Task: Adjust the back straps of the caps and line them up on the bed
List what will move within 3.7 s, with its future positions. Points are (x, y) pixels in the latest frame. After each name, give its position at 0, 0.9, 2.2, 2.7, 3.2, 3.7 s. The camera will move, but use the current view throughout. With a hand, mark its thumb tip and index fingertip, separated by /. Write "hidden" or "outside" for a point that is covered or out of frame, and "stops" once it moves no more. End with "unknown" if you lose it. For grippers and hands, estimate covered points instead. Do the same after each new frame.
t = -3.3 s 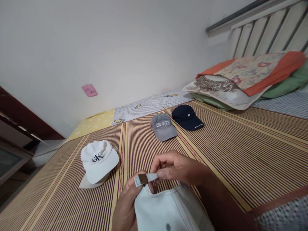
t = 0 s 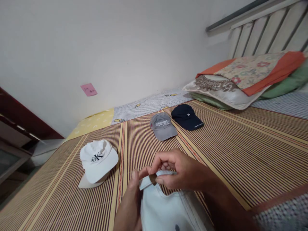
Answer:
pale blue cap with navy polo logo: (172, 210) (165, 206) (175, 210) stops
left hand: (139, 168)/(155, 170) (135, 168)/(135, 178) (150, 172)/(153, 177) (158, 180)/(156, 191) (157, 179)/(154, 189) (156, 181)/(156, 188)
right hand: (157, 183)/(153, 176) (166, 166)/(157, 163) (156, 186)/(162, 179) (156, 186)/(162, 179) (156, 181)/(162, 179) (158, 168)/(162, 173)

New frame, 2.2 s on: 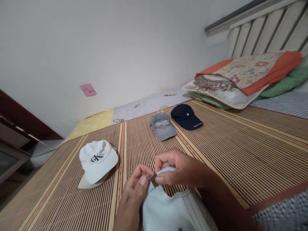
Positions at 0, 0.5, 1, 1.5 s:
left hand: (149, 172)/(152, 177) (157, 180)/(155, 191) (155, 179)/(153, 189) (155, 181)/(155, 188)
right hand: (154, 186)/(161, 179) (154, 186)/(161, 178) (154, 181)/(161, 179) (156, 168)/(161, 173)

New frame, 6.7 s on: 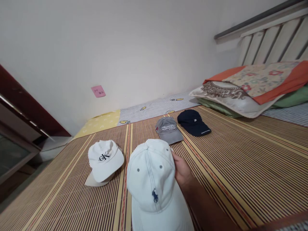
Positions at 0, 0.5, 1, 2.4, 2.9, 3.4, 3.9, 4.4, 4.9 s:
pale blue cap with navy polo logo: (154, 186) (159, 183) (158, 182) (169, 179) (170, 177) (169, 178) (150, 175) (153, 170) (158, 167)
right hand: (164, 148)/(159, 149) (168, 145)/(161, 145) (173, 149)/(159, 148) (173, 144)/(164, 142) (176, 142)/(165, 138) unknown

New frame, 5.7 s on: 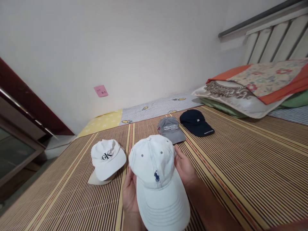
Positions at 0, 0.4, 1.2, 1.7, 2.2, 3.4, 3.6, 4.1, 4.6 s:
pale blue cap with navy polo logo: (156, 178) (157, 180) (163, 184) (162, 184) (163, 184) (160, 185) (160, 185) (161, 184) (160, 181)
left hand: (134, 167)/(137, 156) (131, 165)/(138, 154) (125, 173)/(136, 161) (128, 167)/(144, 155) (135, 164)/(146, 158) (139, 173)/(137, 169) (142, 177)/(142, 174) (146, 178)/(145, 175) (145, 175)/(143, 171)
right hand: (173, 144)/(164, 142) (174, 144)/(163, 142) (178, 149)/(168, 143) (178, 143)/(165, 143) (174, 144)/(167, 144) (171, 154)/(170, 154) (172, 154)/(171, 153) (173, 152)/(171, 152) (174, 151)/(174, 149)

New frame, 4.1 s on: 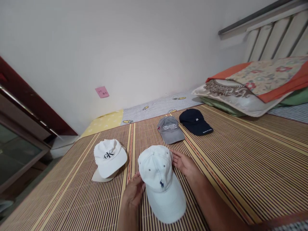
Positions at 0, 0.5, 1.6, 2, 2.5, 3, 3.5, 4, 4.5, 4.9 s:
pale blue cap with navy polo logo: (160, 180) (158, 178) (159, 177) (159, 177) (153, 167) (150, 155) (150, 155) (149, 153) (148, 147) (147, 141)
left hand: (145, 175)/(144, 172) (145, 172)/(143, 169) (150, 187)/(146, 184) (152, 185)/(146, 186) (146, 176)/(144, 177) (141, 169)/(137, 166) (164, 175)/(168, 180) (155, 175)/(157, 174) (152, 166)/(153, 165) (150, 155)/(152, 155)
right hand: (171, 151)/(169, 151) (172, 149)/(172, 148) (174, 159)/(175, 161) (172, 160)/(174, 163) (172, 160)/(169, 159) (169, 168)/(170, 165) (169, 166)/(170, 164) stops

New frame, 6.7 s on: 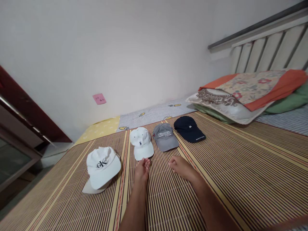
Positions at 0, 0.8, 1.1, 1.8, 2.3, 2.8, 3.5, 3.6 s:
right hand: (169, 164)/(171, 166) (196, 148)/(196, 147) (194, 148)/(194, 147) (193, 149)/(194, 148) (191, 149)/(192, 148) (190, 149)/(191, 148) stops

